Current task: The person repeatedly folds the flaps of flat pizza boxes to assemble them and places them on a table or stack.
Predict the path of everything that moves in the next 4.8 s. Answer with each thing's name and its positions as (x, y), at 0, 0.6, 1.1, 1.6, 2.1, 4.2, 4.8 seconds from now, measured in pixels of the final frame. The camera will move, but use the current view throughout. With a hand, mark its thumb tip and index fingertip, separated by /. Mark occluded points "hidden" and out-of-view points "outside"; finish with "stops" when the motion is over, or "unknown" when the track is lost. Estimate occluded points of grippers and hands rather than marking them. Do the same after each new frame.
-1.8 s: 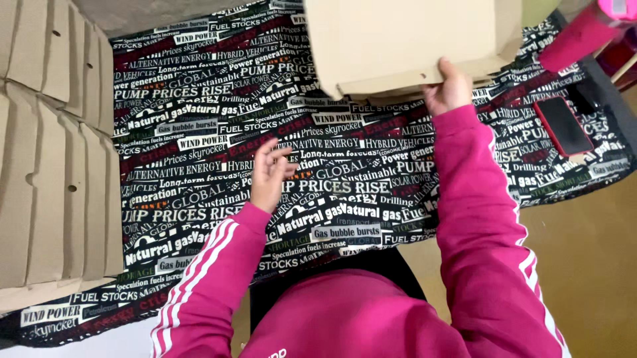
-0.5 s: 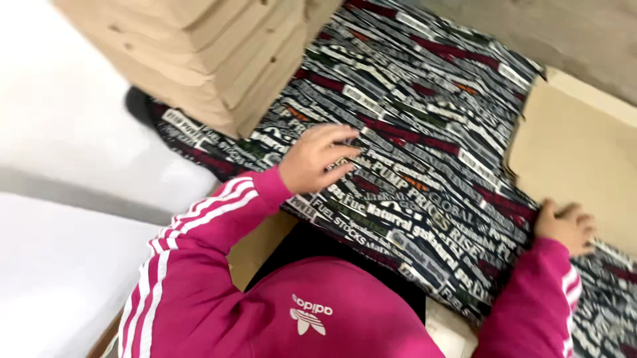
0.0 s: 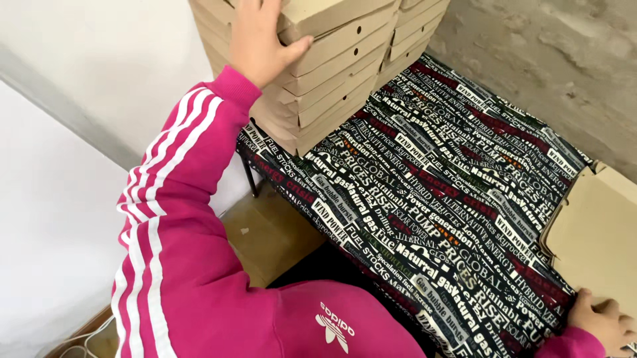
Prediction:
brown pizza box lid with holes: (314, 10) outside outside (324, 90) (432, 225) (498, 115) (498, 115)
brown pizza box base tray: hidden hidden hidden hidden hidden (427, 238) (422, 226)
left hand: (310, 40)/outside outside outside (238, 115)/(230, 58) (375, 205)/(378, 177) (394, 157)/(397, 153) unknown
right hand: (586, 289)/(597, 310) (583, 289)/(595, 305) (582, 279)/(590, 293) (595, 285)/(614, 288) (494, 307)/(503, 288) (483, 311)/(507, 297) (475, 312)/(503, 296)

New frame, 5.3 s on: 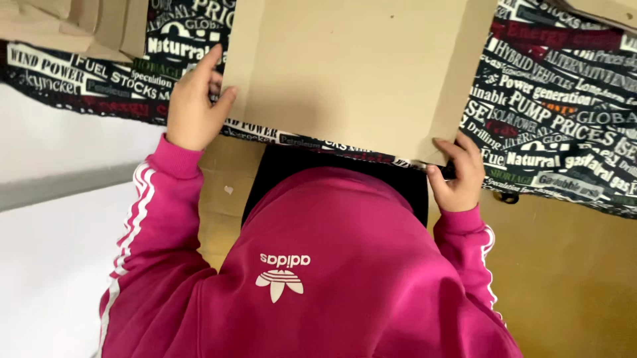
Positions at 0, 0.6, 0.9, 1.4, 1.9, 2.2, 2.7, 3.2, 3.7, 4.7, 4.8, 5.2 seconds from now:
brown pizza box lid with holes: outside outside outside outside outside outside outside (397, 15) (370, 39) (380, 42) (375, 37) (372, 45)
brown pizza box base tray: (353, 65) (399, 23) outside outside outside outside outside stops
left hand: (232, 91)/(222, 51) (250, 92)/(249, 75) (337, 49)/(339, 27) (390, 78)/(397, 56) (392, 83)/(401, 68) (387, 6)/outside outside (352, 117)/(356, 116) (277, 108)/(261, 95) outside outside outside
right hand: (429, 165)/(440, 143) (462, 152)/(468, 143) (488, 118)/(490, 107) outside outside outside outside (428, 142)/(440, 130) (423, 151)/(434, 147) (505, 10)/outside outside outside

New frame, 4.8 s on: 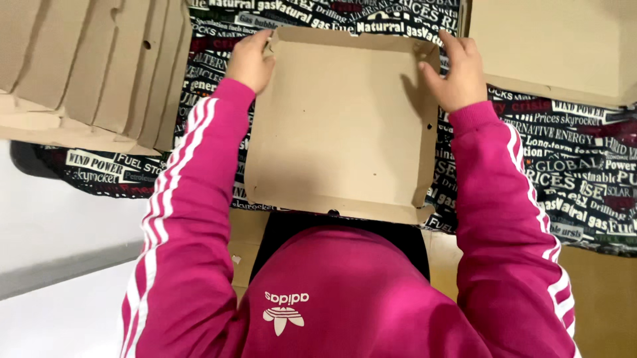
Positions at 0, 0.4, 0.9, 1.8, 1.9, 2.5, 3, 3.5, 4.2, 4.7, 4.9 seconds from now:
brown pizza box lid with holes: (343, 119) (345, 124) (345, 122) (347, 120) (346, 118) (347, 116) (406, 63) (611, 15) (574, 4) (547, 9) (524, 12)
left hand: (270, 57)/(268, 34) (277, 56)/(280, 38) (273, 62)/(276, 30) (274, 61)/(263, 44) (274, 63)/(260, 48) (279, 55)/(278, 42) (298, 52)/(291, 35) (324, 98)/(334, 75) (326, 95)/(334, 78) (263, 105)/(263, 96) (138, 79)/(118, 65)
right hand: (425, 65)/(439, 35) (412, 59)/(422, 44) (407, 65)/(420, 43) (402, 97)/(435, 51) (402, 115)/(431, 75) (433, 187)/(460, 149) (411, 156)/(426, 146) (598, 64)/(600, 70) (570, 56)/(571, 71) (562, 76)/(597, 88) (552, 78)/(579, 84)

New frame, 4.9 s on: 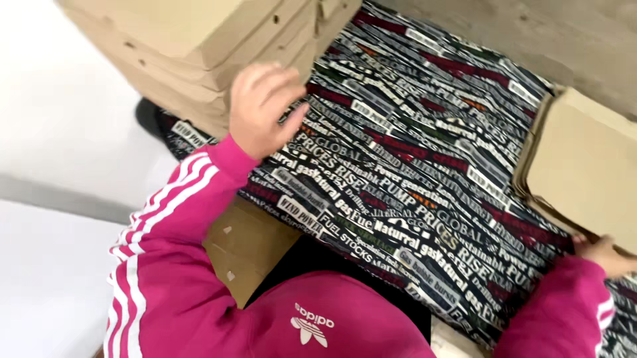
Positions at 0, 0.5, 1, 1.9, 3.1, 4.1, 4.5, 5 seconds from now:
brown pizza box lid with holes: (592, 169) (617, 186) stops
brown pizza box lid with holes: (169, 20) outside outside (203, 7) (409, 195) (454, 72) (445, 85) (439, 93)
left hand: (307, 102)/(302, 89) (221, 61)/(189, 5) outside (135, 17)/outside (346, 184)/(345, 145) (397, 88)/(431, 67) (391, 103)/(405, 96) (368, 128)/(380, 119)
right hand: (603, 234)/(629, 250) (603, 236)/(599, 237) (596, 225)/(584, 222) (588, 233)/(588, 233) (485, 281)/(506, 242) (460, 281)/(491, 262) (461, 272)/(481, 255) (487, 179)/(505, 165)

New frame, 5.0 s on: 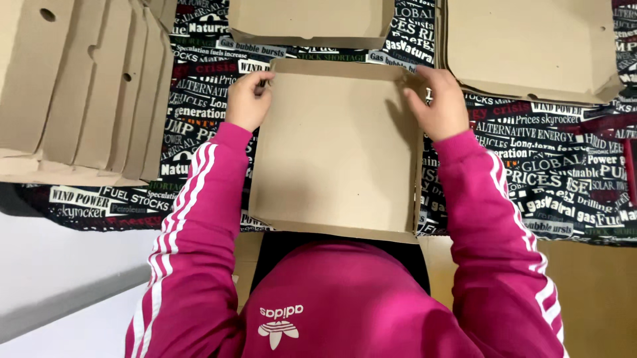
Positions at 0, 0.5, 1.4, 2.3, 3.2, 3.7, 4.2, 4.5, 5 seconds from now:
brown pizza box base tray: (336, 147) (338, 153) (339, 150) (334, 141) (324, 157) (328, 158) (321, 156) (318, 157) (326, 145)
left hand: (267, 91)/(273, 75) (261, 99)/(263, 80) (262, 103)/(268, 82) (256, 100)/(256, 62) (253, 226)/(245, 224) (256, 219)/(254, 219) (259, 226)/(242, 229) (224, 198)/(216, 216) (237, 178)/(230, 181)
right hand: (407, 90)/(418, 67) (398, 88)/(410, 75) (399, 96)/(411, 80) (397, 106)/(411, 72) (387, 112)/(406, 76) (388, 113)/(405, 78) (387, 113)/(404, 78) (392, 112)/(414, 76) (406, 130)/(418, 130)

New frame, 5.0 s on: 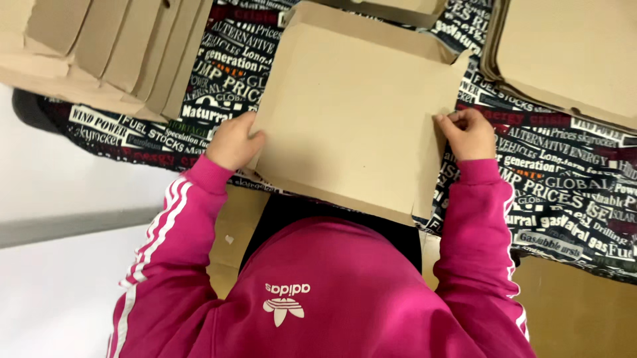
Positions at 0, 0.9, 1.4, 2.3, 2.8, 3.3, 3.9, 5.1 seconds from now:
brown pizza box lid with holes: (398, 8) (398, 8) (398, 8) (398, 8) outside (380, 39) (335, 98) (381, 95)
brown pizza box base tray: (356, 114) (427, 3) (618, 23) (600, 21) (603, 19) (562, 45) stops
left hand: (260, 131)/(253, 132) (317, 68)/(308, 51) (416, 118)/(426, 103) (417, 130)/(424, 125) (363, 21)/outside (331, 128)/(339, 124) (274, 152)/(271, 144) (280, 154)/(274, 152)
right hand: (440, 118)/(452, 120) (542, 149)/(503, 95) (610, 82)/(605, 89) (613, 69)/(594, 93) (609, 75)/(569, 93) (454, 140)/(459, 135) (401, 186)/(415, 178) (405, 192)/(423, 194)

